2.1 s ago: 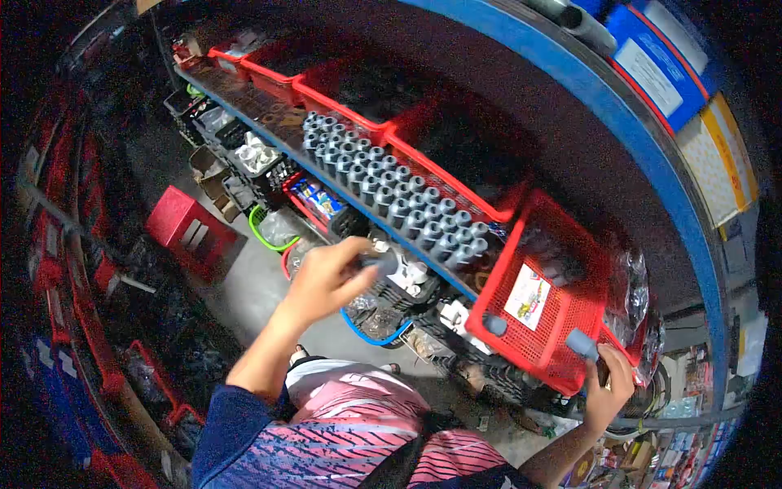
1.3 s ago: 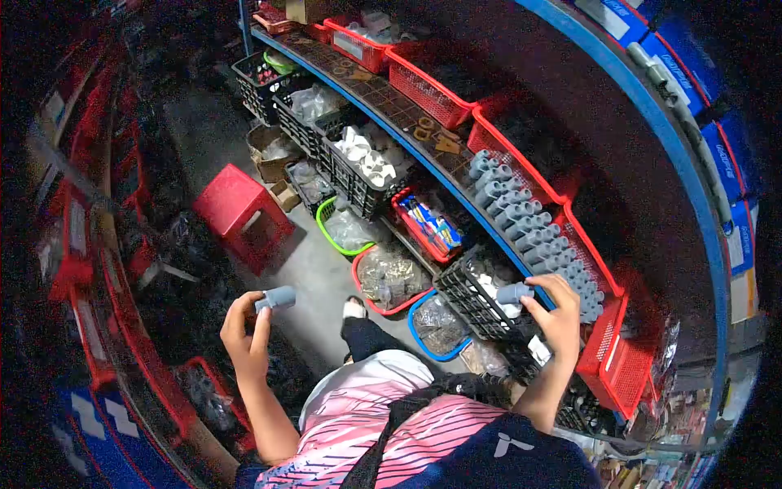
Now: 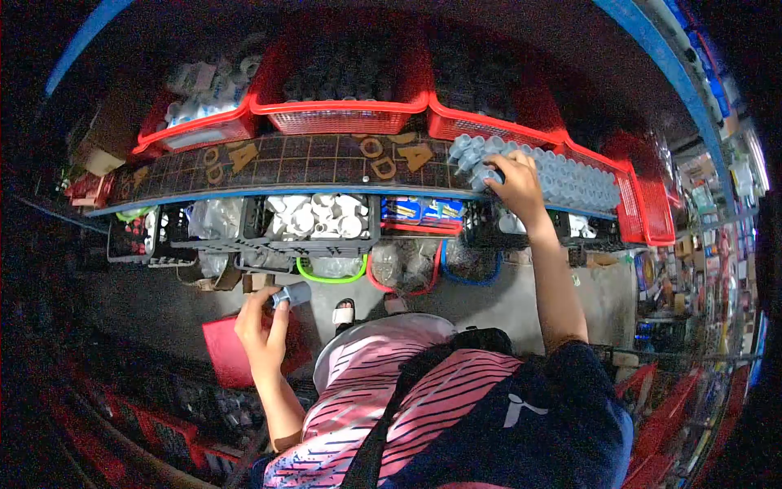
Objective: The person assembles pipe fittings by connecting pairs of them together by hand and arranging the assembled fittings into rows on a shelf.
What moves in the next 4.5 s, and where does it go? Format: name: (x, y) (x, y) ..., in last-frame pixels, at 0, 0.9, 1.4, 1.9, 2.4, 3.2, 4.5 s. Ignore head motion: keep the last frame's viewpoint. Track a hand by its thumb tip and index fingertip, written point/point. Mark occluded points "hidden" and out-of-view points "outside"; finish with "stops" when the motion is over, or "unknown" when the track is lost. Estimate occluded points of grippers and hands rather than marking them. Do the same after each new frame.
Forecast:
small grey pipe fitting: (291, 295) (346, 265) (464, 171) (476, 171) (479, 171) (443, 155) (435, 156)
small grey pipe fitting: (486, 176) (485, 178) (487, 179) (487, 179) (487, 179) hidden (456, 163)
left hand: (281, 302)/(271, 291) (339, 269)/(328, 253) (454, 176)/(459, 157) (469, 172)/(474, 157) (471, 172)/(483, 160) (438, 161)/(437, 145) (431, 163)/(430, 146)
right hand: (490, 182)/(489, 161) (493, 184)/(498, 167) (427, 214)/(432, 207) (425, 213)/(430, 207) (474, 200)/(481, 193) unknown

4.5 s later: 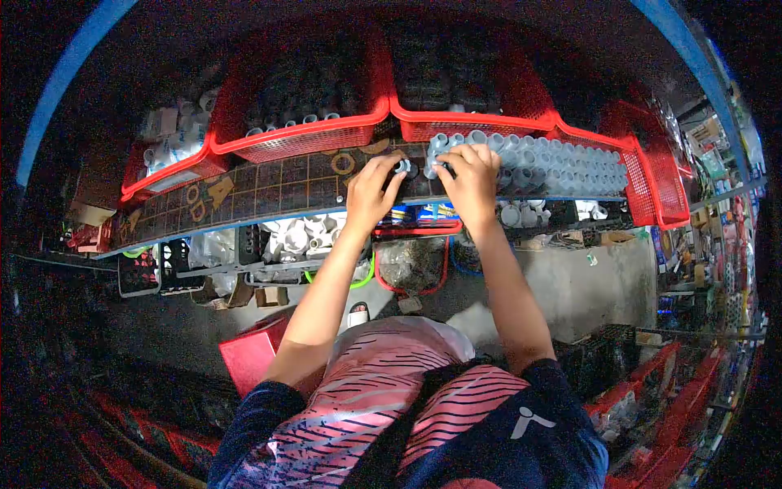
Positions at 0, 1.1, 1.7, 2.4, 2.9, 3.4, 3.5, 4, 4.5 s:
small grey pipe fitting: (404, 167) (408, 163) (417, 145) stops
left hand: (402, 174)/(398, 157) (406, 170)/(401, 153) (415, 151)/(409, 134) (415, 149)/(411, 134) (415, 152)/(411, 138) (418, 151)/(409, 138) (418, 151)/(409, 139) (416, 153)/(409, 142) (399, 378)/(415, 371)
right hand: (438, 168)/(442, 162) (427, 213)/(431, 210) (426, 202)/(431, 193) (422, 198)/(431, 187) (423, 195)/(433, 176) (423, 196)/(433, 176) (422, 196)/(433, 176) (421, 197)/(433, 174) (464, 342)/(457, 323)

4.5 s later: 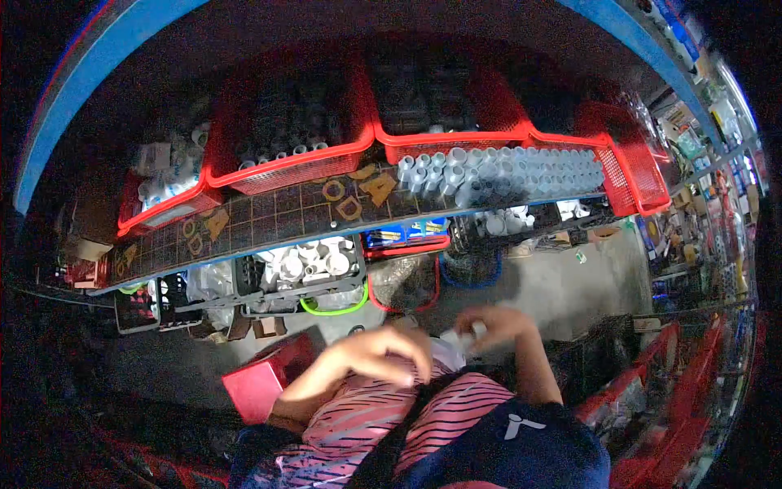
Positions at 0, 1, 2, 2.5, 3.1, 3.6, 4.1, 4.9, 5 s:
left hand: (410, 382)/(423, 374) (468, 432)/(466, 427) (634, 292)/(632, 290) (650, 223)/(650, 220) (656, 189)/(653, 187) (653, 187)/(650, 186) (649, 182)/(645, 181) (618, 146)/(611, 132) (609, 143)/(603, 128)
right hand: (465, 346)/(456, 330) (483, 423)/(480, 405) (615, 363)/(607, 341) (667, 264)/(666, 261) (655, 187)/(659, 180) (649, 187)/(655, 182) (653, 183)/(657, 179) (657, 156)/(656, 150) (650, 151)/(647, 143)

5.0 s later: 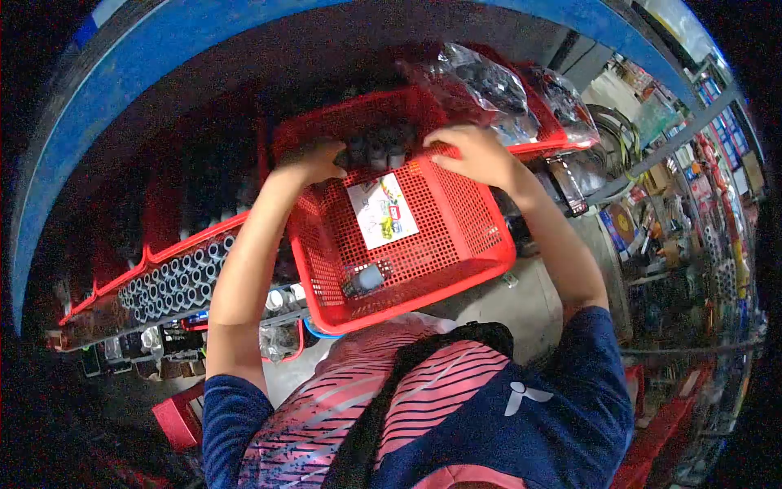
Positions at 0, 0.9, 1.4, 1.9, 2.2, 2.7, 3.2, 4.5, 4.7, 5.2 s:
grey pipe fitting with wide socket: hidden (375, 157) (368, 159) (260, 322) (247, 415) outside outside (117, 326) (121, 321) (125, 320)
grey pipe fitting with wide socket: hidden (393, 152) (382, 157) (452, 223) (432, 251) (251, 401) (200, 416) (164, 376) (163, 383) (170, 392)
left hand: (344, 177)/(342, 150) (380, 154)/(379, 146) (357, 164)/(367, 147) (247, 347)/(212, 327) (242, 434)/(219, 426) outside outside (119, 331)/(110, 318) (123, 325)/(111, 308) (126, 323)/(119, 310)
right hand: (436, 158)/(430, 142) (393, 151)/(390, 138) (389, 167)/(391, 153) (458, 239)/(461, 210) (441, 264)/(446, 229) (263, 407)/(250, 387) (206, 420)/(195, 406) (165, 381)/(167, 369) (163, 388)/(167, 377) (169, 399)/(175, 388)

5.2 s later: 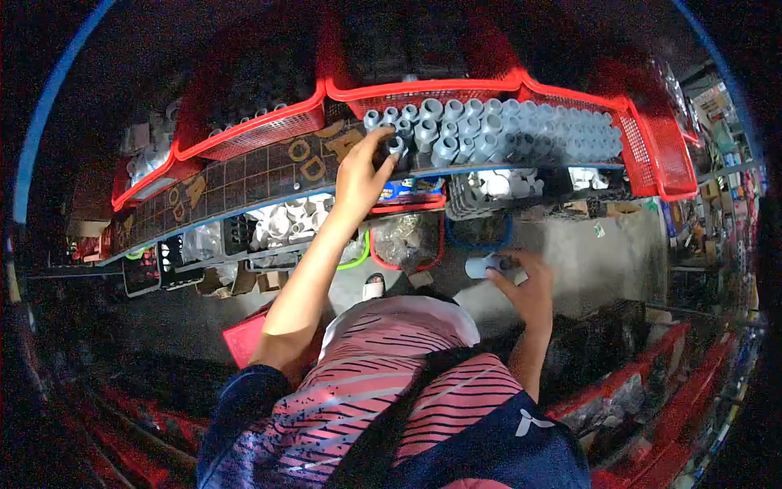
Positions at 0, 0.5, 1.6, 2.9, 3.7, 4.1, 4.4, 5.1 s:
grey pipe fitting with wide socket: (396, 150) (397, 148) (357, 154) (359, 157) (360, 157) (359, 157) (359, 157) (385, 153)
grey pipe fitting with wide socket: (485, 265) (469, 265) (428, 159) stops
left hand: (394, 158)/(389, 132) (400, 160)/(391, 135) (362, 166)/(347, 141) (364, 168)/(348, 140) (365, 168)/(348, 141) (365, 168)/(349, 140) (365, 167)/(348, 139) (388, 167)/(377, 136)
right hand: (488, 275)/(504, 256) (473, 272)/(484, 252) (428, 174)/(423, 143) (433, 164)/(425, 135) (431, 163)/(425, 134) (425, 173)/(412, 119) (427, 170)/(417, 116) (423, 204)/(427, 182)

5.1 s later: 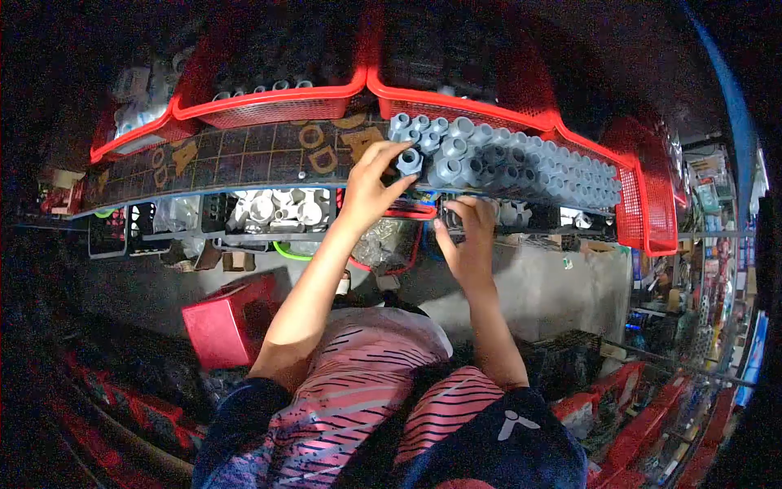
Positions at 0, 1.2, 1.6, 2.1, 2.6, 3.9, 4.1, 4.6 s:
grey pipe fitting with wide socket: (409, 163) (425, 160) (426, 166) (426, 168) (424, 168) (424, 168) (424, 168) hidden
left hand: (411, 178)/(410, 144) (427, 176)/(420, 144) (423, 184)/(423, 152) (423, 185)/(422, 153) (399, 214)/(389, 185) (397, 429)/(407, 418) (498, 421)/(485, 407) (614, 392)/(603, 388)
right hand: (439, 223)/(449, 204) (430, 215)/(439, 185) (429, 214)/(439, 184) (428, 215)/(438, 183) (436, 258)/(433, 235) (445, 413)/(434, 370) (497, 405)/(486, 369) (575, 384)/(568, 364)

